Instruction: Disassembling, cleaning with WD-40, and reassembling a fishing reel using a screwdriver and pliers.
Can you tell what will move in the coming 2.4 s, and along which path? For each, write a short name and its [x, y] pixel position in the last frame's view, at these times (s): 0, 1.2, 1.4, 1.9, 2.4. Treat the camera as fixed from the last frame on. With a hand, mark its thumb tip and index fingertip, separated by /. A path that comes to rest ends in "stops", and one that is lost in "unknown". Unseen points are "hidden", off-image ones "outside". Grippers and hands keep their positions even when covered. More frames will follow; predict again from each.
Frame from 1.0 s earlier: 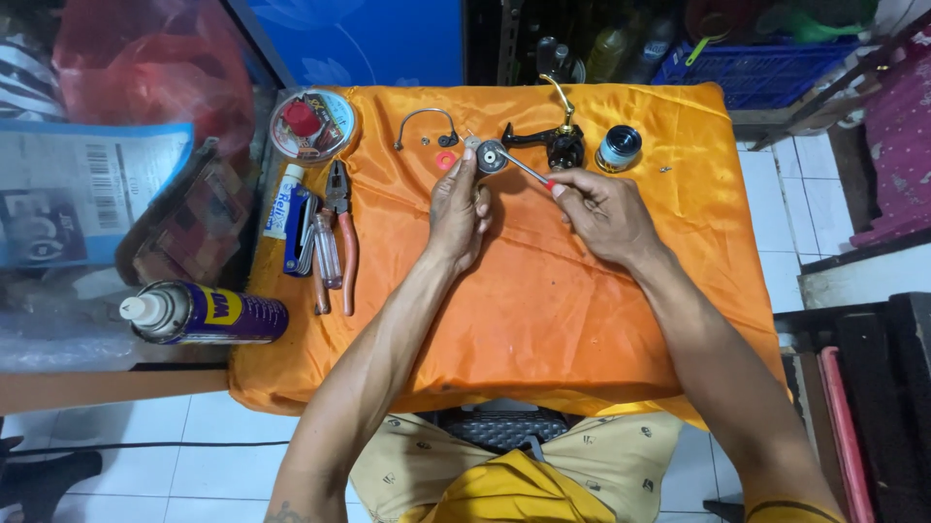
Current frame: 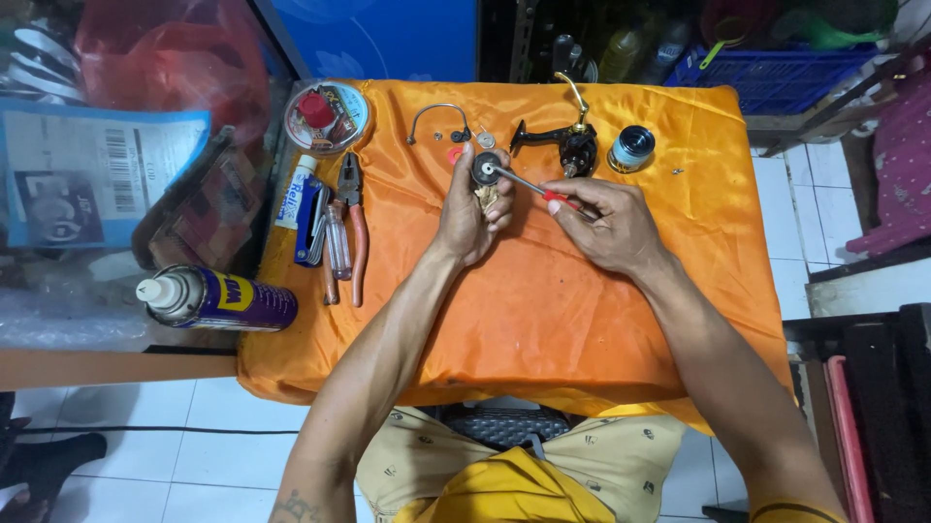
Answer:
round black fishing reel rotor: [487, 169] [495, 182] stops
left hand: [465, 145]/[507, 161] [486, 154]/[514, 177] [489, 154]/[516, 176] [486, 159]/[516, 175] [485, 158]/[511, 183]
right hand: [553, 203]/[540, 186] [560, 213]/[546, 198] [562, 217]/[549, 200] [566, 198]/[557, 208] [559, 211]/[562, 208]

